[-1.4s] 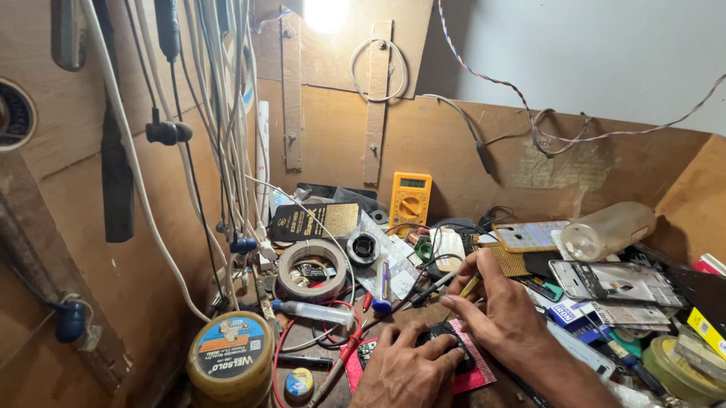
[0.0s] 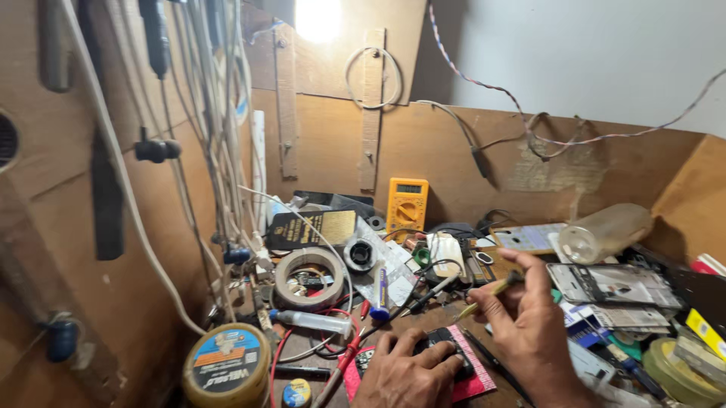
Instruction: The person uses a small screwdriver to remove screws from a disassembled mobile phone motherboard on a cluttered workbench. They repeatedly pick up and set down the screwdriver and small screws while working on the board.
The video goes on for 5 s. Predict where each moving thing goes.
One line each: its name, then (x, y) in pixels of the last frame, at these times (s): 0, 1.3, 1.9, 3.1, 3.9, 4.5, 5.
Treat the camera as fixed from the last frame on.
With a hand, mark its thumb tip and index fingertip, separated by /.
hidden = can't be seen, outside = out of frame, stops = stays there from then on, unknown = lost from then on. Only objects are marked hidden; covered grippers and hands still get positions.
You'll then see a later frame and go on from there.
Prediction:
small yellow-green screwdriver with black cap: (490, 295) (457, 295) (457, 293) hidden hidden (558, 270) (537, 300)
right hand: (480, 296)/(501, 257) (446, 310)/(451, 289) (437, 304)/(449, 281) (454, 311)/(458, 303) (457, 320)/(450, 312) (546, 274)/(552, 274) (537, 310)/(557, 326)

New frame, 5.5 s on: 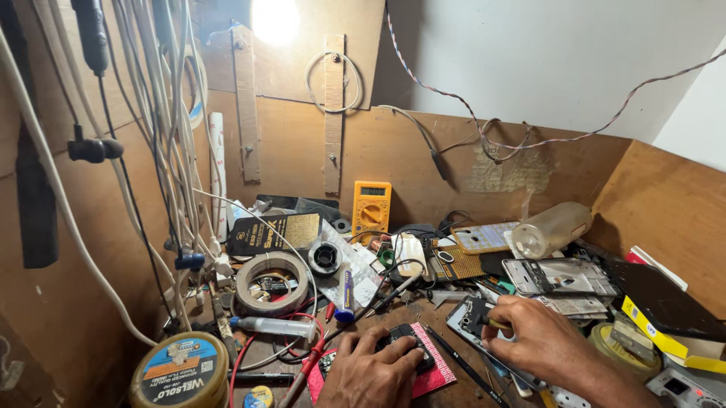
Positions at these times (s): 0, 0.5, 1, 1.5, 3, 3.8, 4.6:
small yellow-green screwdriver with black cap: (497, 325) (490, 324) (492, 319) (452, 340) (444, 335) (443, 335) (480, 345)
right hand: (489, 344)/(491, 336) (495, 344)/(494, 336) (469, 335)/(491, 342) (438, 356)/(446, 343) (431, 345)/(427, 332) (423, 350)/(428, 331) (462, 362)/(476, 349)

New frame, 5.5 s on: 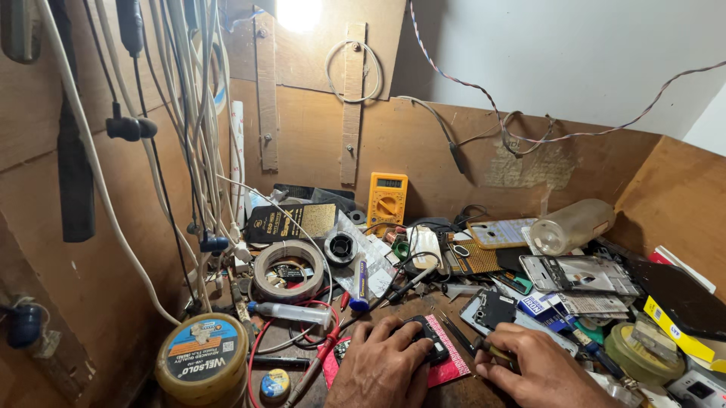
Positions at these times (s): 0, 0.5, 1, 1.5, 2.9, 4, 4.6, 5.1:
small yellow-green screwdriver with black cap: (499, 354) (500, 351) (490, 352) (498, 345) (525, 380) (535, 385) (555, 361) (532, 370)
left hand: (422, 375)/(426, 344) (421, 375)/(427, 344) (423, 374)/(427, 342) (430, 375)/(440, 342) (471, 386)/(470, 370) (456, 363)/(449, 357) (447, 346)/(432, 352) (438, 343)/(426, 352)
right hand: (476, 370)/(485, 358) (478, 364)/(486, 353) (474, 369)/(478, 354) (479, 350)/(484, 338) (490, 394)/(487, 388) (522, 341)/(496, 341) (550, 358)/(557, 347) (535, 371)/(570, 335)

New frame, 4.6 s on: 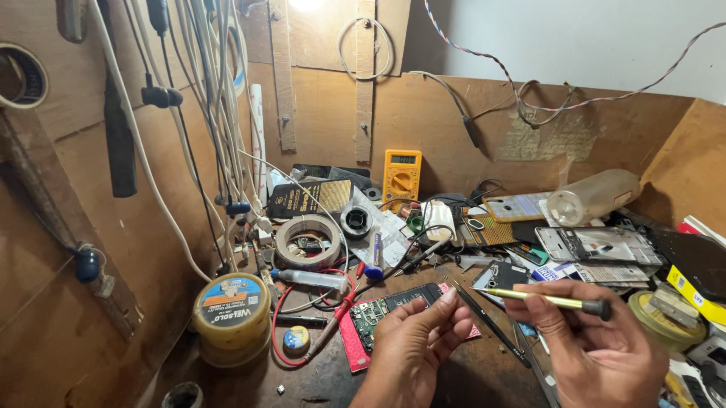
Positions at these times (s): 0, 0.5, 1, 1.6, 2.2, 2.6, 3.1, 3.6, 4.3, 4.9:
small yellow-green screwdriver with black cap: (542, 299) (518, 305) (514, 304) (506, 303) (503, 289) (512, 284) (523, 281) (496, 278) (486, 276) (480, 272)
tiny screw: (455, 288) (445, 293) (446, 297) (447, 300) (447, 302) (450, 297) (460, 295) hidden hidden hidden
left hand: (446, 295)/(433, 302) (438, 292)/(428, 302) (437, 293)/(431, 302) (437, 294)/(433, 303) (440, 293)/(433, 300) (439, 290)/(439, 296) (433, 290)/(430, 289) (436, 335)/(449, 303) (431, 330)/(444, 303) (430, 333)/(445, 303)
right hand: (537, 296)/(544, 287) (520, 306)/(554, 273) (509, 307)/(538, 276) (503, 305)/(530, 274) (491, 294)/(514, 262) (499, 286)/(525, 257) (514, 279)/(544, 247) (484, 281)/(499, 244) (478, 279)/(494, 245) (473, 279)/(481, 244)

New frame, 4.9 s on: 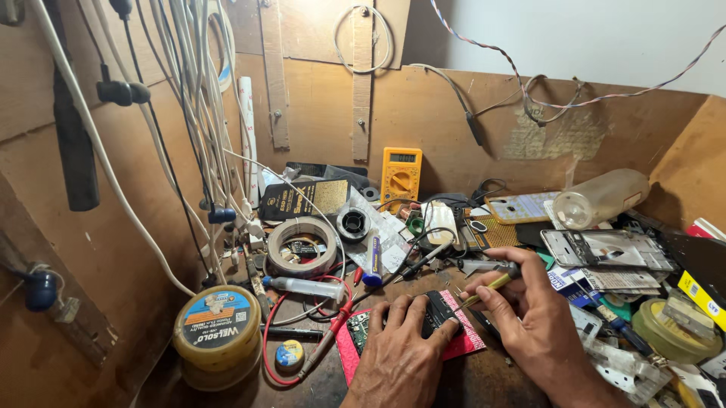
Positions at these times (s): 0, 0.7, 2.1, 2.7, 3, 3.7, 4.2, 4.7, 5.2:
small yellow-green screwdriver with black cap: (491, 287) (475, 280) (474, 277) (475, 275) (474, 272) (476, 273) stops
right hand: (484, 295)/(493, 255) (458, 281)/(476, 255) (455, 279)/(473, 254) (456, 279)/(476, 254) (457, 281)/(476, 256) (459, 284)/(481, 260) (455, 283)/(478, 254) (452, 291)/(473, 254) (457, 283)/(478, 260)

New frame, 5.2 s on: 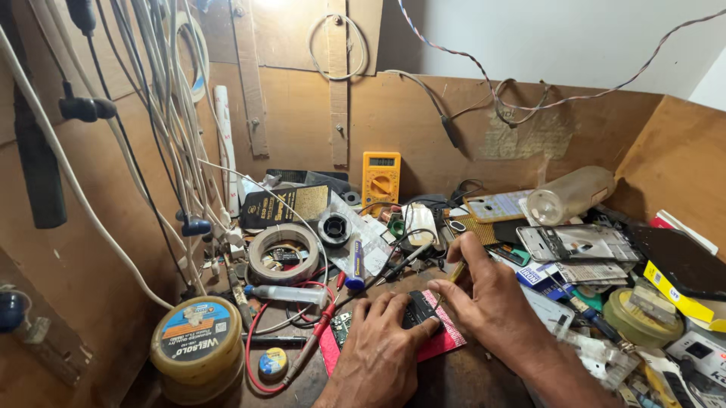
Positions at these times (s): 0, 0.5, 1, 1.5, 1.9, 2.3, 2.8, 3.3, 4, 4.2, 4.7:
small yellow-green screwdriver with black cap: (455, 277) (453, 277) (452, 278) (513, 260) (496, 327) (487, 331) (499, 324) (502, 328) (493, 322) (475, 308) (451, 292)
left hand: (409, 350)/(435, 321) (406, 356)/(433, 323) (404, 358)/(431, 324) (408, 356)/(432, 322) (414, 350)/(432, 321) (411, 352)/(431, 322) (418, 345)/(420, 311) (416, 349)/(414, 305) (418, 348)/(408, 286) (418, 345)/(393, 279) (416, 348)/(390, 280)
right hand: (436, 282)/(454, 258) (433, 283)/(452, 264) (433, 284)/(455, 265) (492, 264)/(496, 242) (472, 348)/(483, 336) (473, 348)/(479, 338) (480, 340)/(486, 329) (480, 345)/(491, 335) (476, 329)/(490, 321) (460, 311)/(472, 309) (434, 295)/(440, 301)

